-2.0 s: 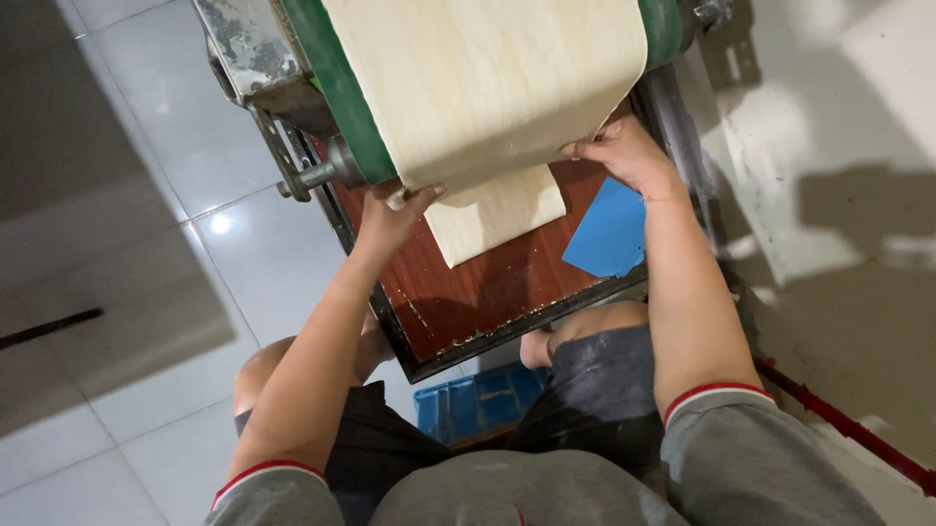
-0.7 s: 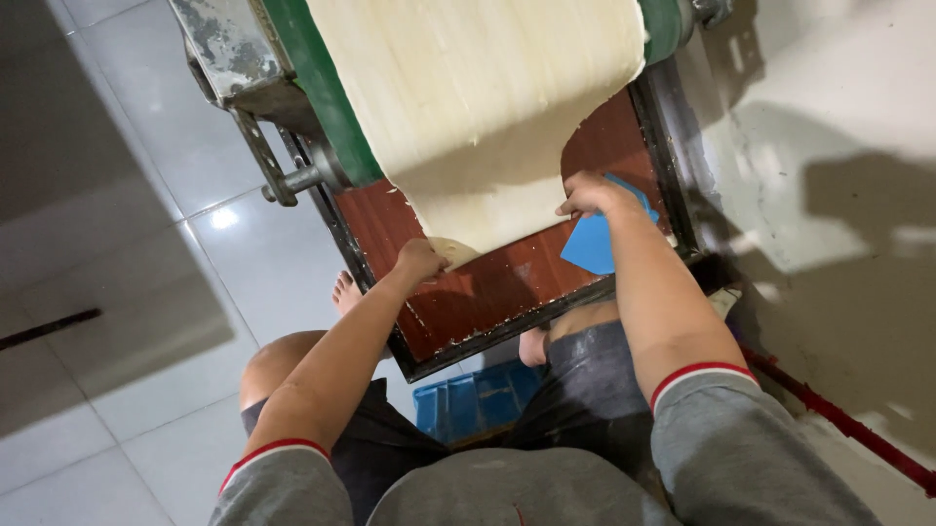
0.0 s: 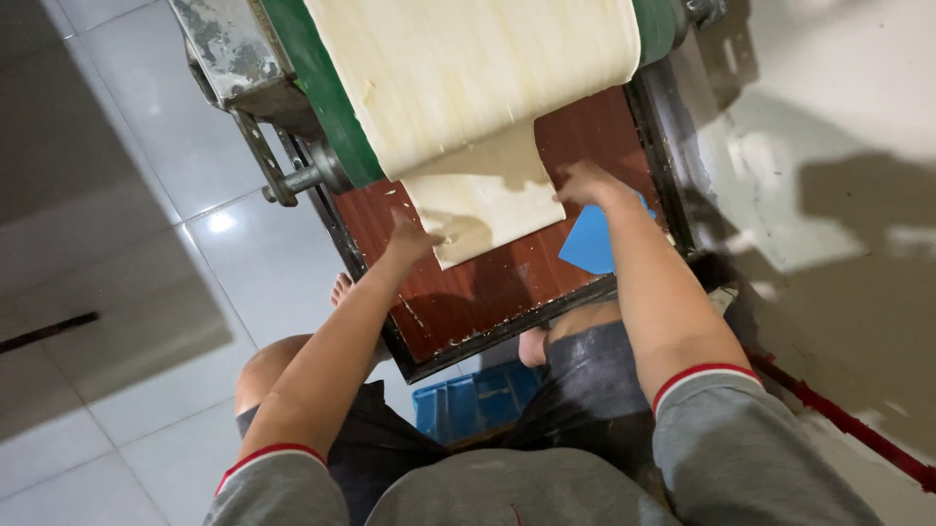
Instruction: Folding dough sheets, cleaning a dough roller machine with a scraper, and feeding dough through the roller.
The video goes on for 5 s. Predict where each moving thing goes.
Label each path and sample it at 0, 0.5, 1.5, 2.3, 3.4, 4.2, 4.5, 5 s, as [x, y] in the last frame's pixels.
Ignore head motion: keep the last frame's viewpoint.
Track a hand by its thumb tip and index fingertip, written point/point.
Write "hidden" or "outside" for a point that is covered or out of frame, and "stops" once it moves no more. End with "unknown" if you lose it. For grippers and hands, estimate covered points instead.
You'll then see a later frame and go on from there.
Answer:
long pale dough sheet: [475, 124] [480, 114] [488, 129] [488, 133] [486, 129] [492, 125] [498, 129] [500, 133]
left hand: [445, 243]/[390, 212] [443, 182]/[414, 156] [447, 213]/[430, 223] [458, 265]/[441, 261] [450, 240]/[409, 212] [448, 185]/[433, 181] [447, 201]/[427, 203] [465, 257]/[432, 232]
right hand: [554, 199]/[561, 174] [564, 122]/[571, 78] [543, 169]/[560, 166] [555, 221]/[571, 208] [557, 188]/[572, 169] [554, 149]/[560, 116] [552, 183]/[555, 155] [558, 208]/[583, 203]

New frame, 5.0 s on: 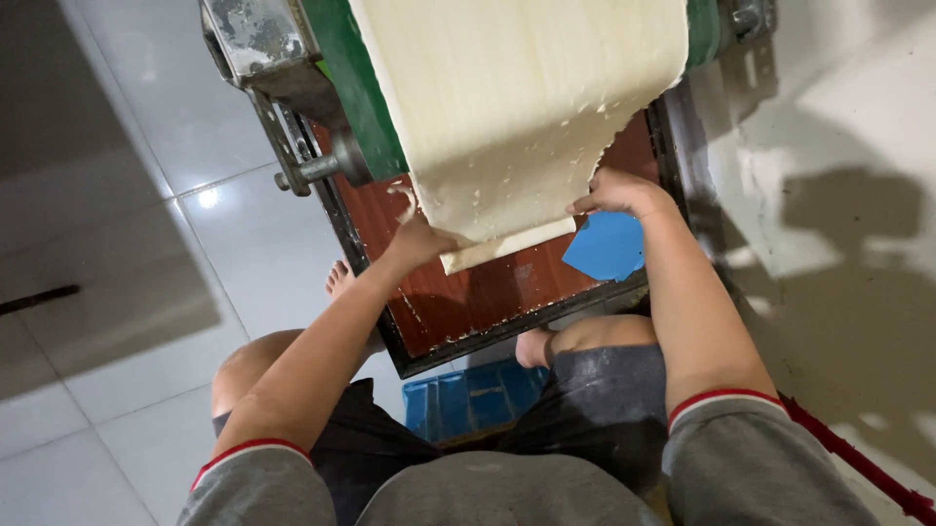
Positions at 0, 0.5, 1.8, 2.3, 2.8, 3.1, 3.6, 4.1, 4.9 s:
long pale dough sheet: [512, 131] [509, 134] [493, 119] [502, 116] [516, 124] [517, 129] [515, 135] [512, 136] [506, 129]
left hand: [467, 256]/[434, 228] [454, 282]/[444, 275] [413, 252]/[411, 247] [449, 218]/[412, 183] [443, 201]/[435, 206] [450, 226]/[426, 239] [458, 259]/[444, 259] [462, 283]/[445, 278] [449, 273]/[436, 265]
right hand: [566, 213]/[592, 210] [578, 226]/[585, 223] [578, 197]/[579, 185] [584, 136]/[613, 90] [584, 168]/[589, 164] [563, 198]/[598, 205] [573, 229]/[596, 226] [572, 234]/[582, 220] [573, 236]/[579, 209]

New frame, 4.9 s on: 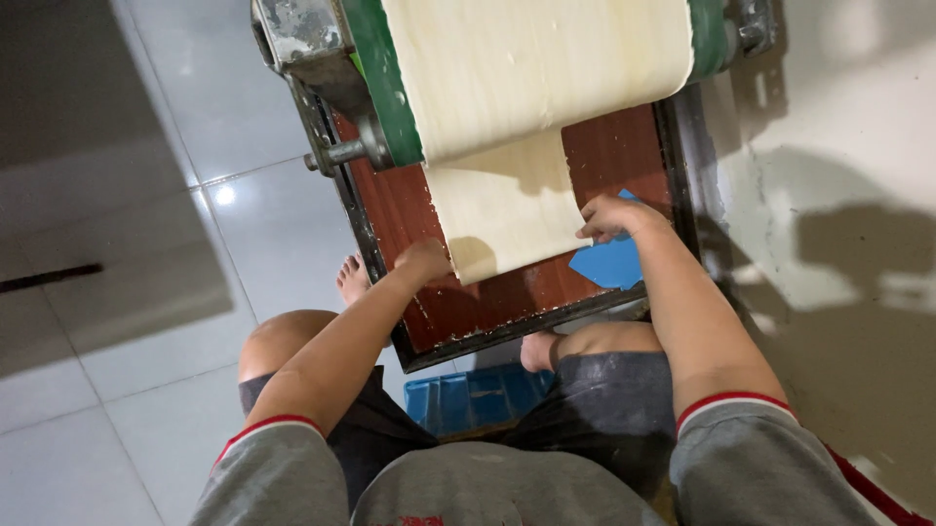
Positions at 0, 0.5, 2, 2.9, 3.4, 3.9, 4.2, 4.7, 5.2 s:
left hand: [456, 266]/[444, 259] [444, 178]/[422, 171] [468, 241]/[454, 240] [466, 267]/[455, 251] [465, 230]/[411, 184] [475, 180]/[439, 188] [472, 167]/[449, 184] [484, 174]/[477, 171] [479, 217]/[463, 217]
right hand: [579, 235]/[586, 211] [583, 145]/[614, 90] [576, 216]/[603, 223] [585, 233]/[587, 226] [586, 200]/[601, 181] [621, 119]/[643, 82] [599, 139]/[614, 136] [598, 156]/[601, 137] [577, 191]/[597, 187]

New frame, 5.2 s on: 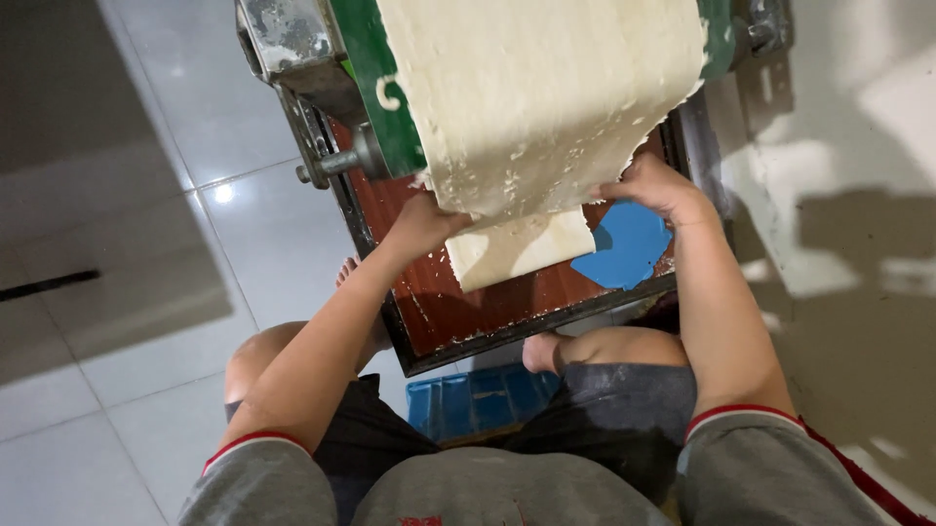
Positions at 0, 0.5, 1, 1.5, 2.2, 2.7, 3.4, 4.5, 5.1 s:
left hand: [476, 228]/[459, 226] [486, 266]/[471, 252] [477, 300]/[457, 282] [468, 290]/[461, 277] [404, 226]/[403, 219] [483, 183]/[451, 176] [464, 210]/[460, 201] [483, 291]/[465, 282] [441, 241]/[422, 224]
right hand: [575, 201]/[596, 195] [570, 227]/[595, 229] [583, 249]/[602, 237] [580, 242]/[588, 225] [584, 194]/[606, 177] [612, 141]/[638, 87] [583, 172]/[595, 164] [577, 251]/[584, 239] [585, 195]/[608, 149]

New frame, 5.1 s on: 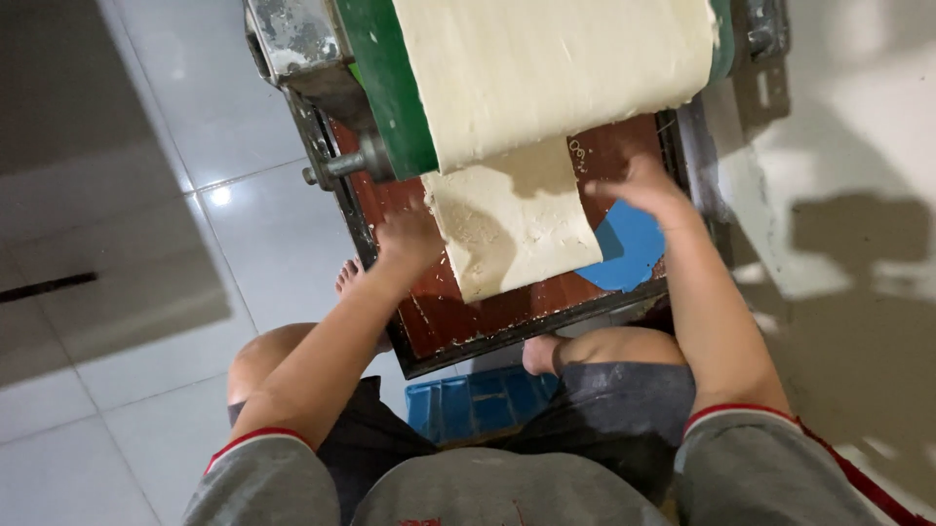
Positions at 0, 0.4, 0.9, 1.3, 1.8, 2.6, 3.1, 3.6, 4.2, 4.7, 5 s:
long pale dough sheet: [526, 140] [542, 137] [535, 195] [510, 215] [513, 219] [529, 223] [533, 278] [533, 282] [534, 288] [503, 370] [305, 449]
left hand: [441, 241]/[421, 224] [493, 187]/[489, 163] [487, 217]/[478, 205] [457, 270]/[442, 268] [472, 234]/[455, 240] [504, 217]/[475, 225] [482, 186]/[464, 202] [483, 199]/[463, 213] [481, 251]/[449, 261] [427, 375]/[399, 374] outside/[112, 494]
right hand: [584, 195]/[607, 150] [642, 117]/[654, 92] [591, 183]/[595, 162] [563, 221]/[593, 223] [543, 205]/[572, 196] [552, 198]/[565, 191] [544, 145]/[561, 155] [541, 151]/[557, 155] [575, 242]/[602, 242] [510, 346]/[553, 318] outside/[324, 383]

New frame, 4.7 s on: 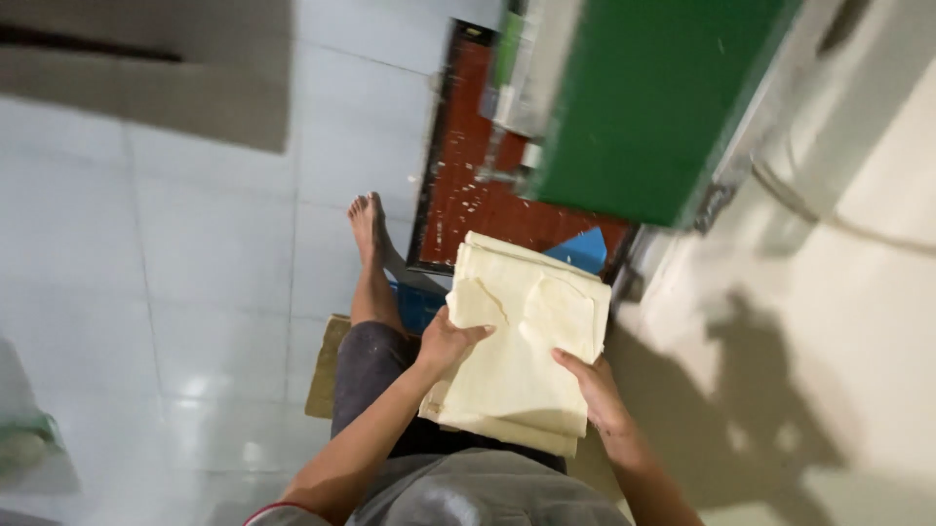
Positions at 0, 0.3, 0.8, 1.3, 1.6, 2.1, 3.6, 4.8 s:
long pale dough sheet: [521, 343] [441, 356] [154, 352] outside outside outside hidden hidden
left hand: [493, 330]/[461, 312] [377, 350]/[361, 317] outside outside outside unknown
right hand: [549, 347]/[561, 338] [471, 372]/[496, 334] [181, 361]/[232, 311] outside outside unknown

